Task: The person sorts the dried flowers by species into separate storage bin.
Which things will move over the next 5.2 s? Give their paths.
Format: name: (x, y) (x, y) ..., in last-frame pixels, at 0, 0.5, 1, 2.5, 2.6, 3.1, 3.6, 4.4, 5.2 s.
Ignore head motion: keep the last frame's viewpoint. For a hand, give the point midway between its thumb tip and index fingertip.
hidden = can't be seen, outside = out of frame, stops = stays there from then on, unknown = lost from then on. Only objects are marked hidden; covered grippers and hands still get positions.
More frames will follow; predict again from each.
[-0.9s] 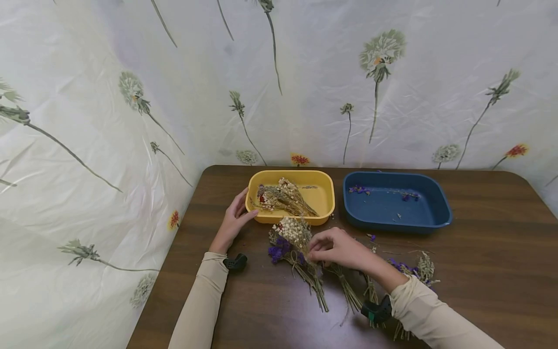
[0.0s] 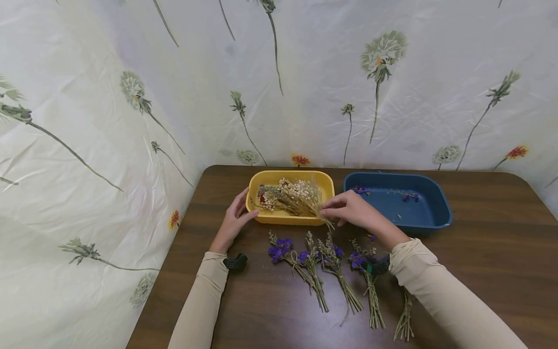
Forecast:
white dried flower bunch: (312, 201) (310, 194) (303, 192) (292, 201) stops
right hand: (329, 210) (327, 199) (322, 197) (309, 204) (310, 202) (344, 181) (419, 186) (444, 209) (444, 209)

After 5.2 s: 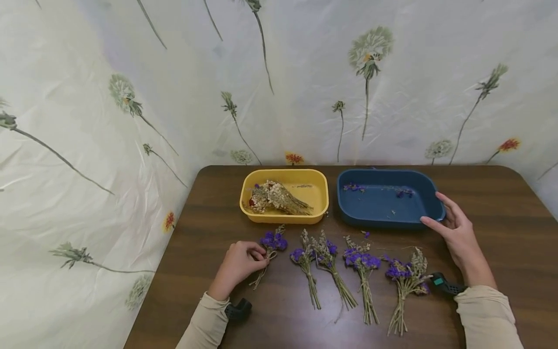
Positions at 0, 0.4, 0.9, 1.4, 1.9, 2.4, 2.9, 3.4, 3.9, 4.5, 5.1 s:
purple dried flower bunch: (270, 252) (272, 254) (271, 252) (277, 246) (298, 229) (318, 209) (341, 193) (358, 185) (371, 186) (371, 195) (371, 196)
left hand: (279, 256) (279, 257) (277, 256) (285, 254) (305, 236) (324, 216) (347, 201) (363, 191) (376, 190) (370, 195) (373, 191)

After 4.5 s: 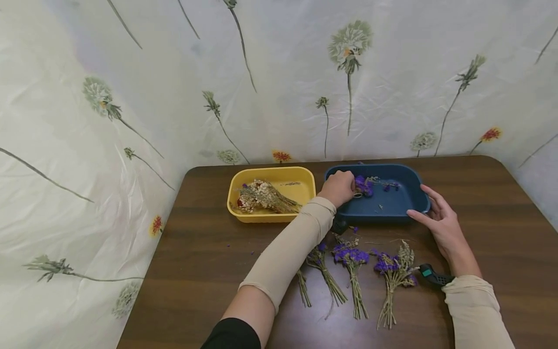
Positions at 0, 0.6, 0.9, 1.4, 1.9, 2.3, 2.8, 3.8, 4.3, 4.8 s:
slim purple dried flower bunch: (301, 277) (301, 277) (301, 277) (301, 277) (301, 277) (301, 277) (301, 277) (288, 248) (290, 241) (296, 237)
left hand: (357, 190) (360, 186) (354, 178) (329, 190) (312, 217) (304, 234) (303, 267) (295, 254) (298, 247) (302, 244)

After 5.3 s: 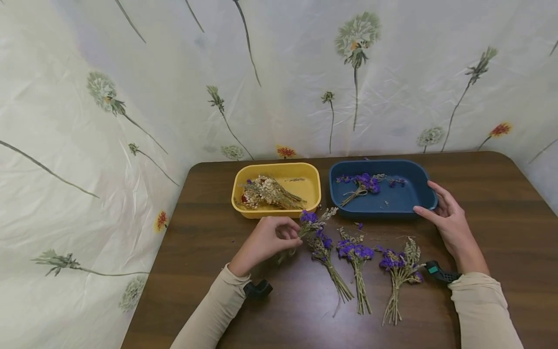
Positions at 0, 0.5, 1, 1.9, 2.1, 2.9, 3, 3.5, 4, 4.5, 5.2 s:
slim purple dried flower bunch: (306, 229) (324, 210) (347, 197) (372, 186) (373, 187) (371, 197) stops
left hand: (311, 235) (327, 219) (347, 204) (374, 190) (376, 191) (371, 195) (371, 195) (372, 191) (361, 189) (347, 221) (336, 265)

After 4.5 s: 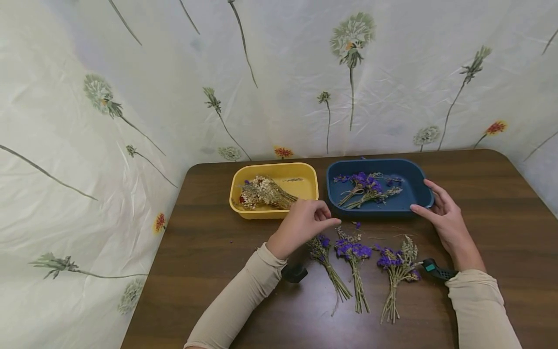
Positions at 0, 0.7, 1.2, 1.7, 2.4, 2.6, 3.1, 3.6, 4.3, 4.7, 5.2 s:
purple and gray dried flower bunch: (323, 257) (323, 257) (323, 256) (323, 253) (312, 245) (313, 246) (315, 246) (315, 244) (320, 232) (327, 221) (341, 203)
left hand: (344, 220) (334, 264) (330, 262) (323, 256) (319, 253) (317, 251) (318, 251) (317, 248) (320, 240) (327, 229) (338, 213)

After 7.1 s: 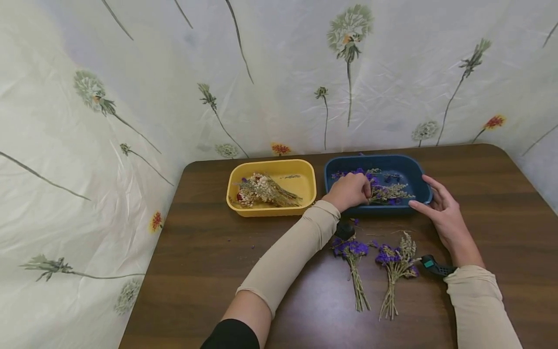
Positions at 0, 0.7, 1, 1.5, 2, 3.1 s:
left hand: (376, 199) (371, 193) (365, 192) (355, 206) (352, 240) (345, 259)

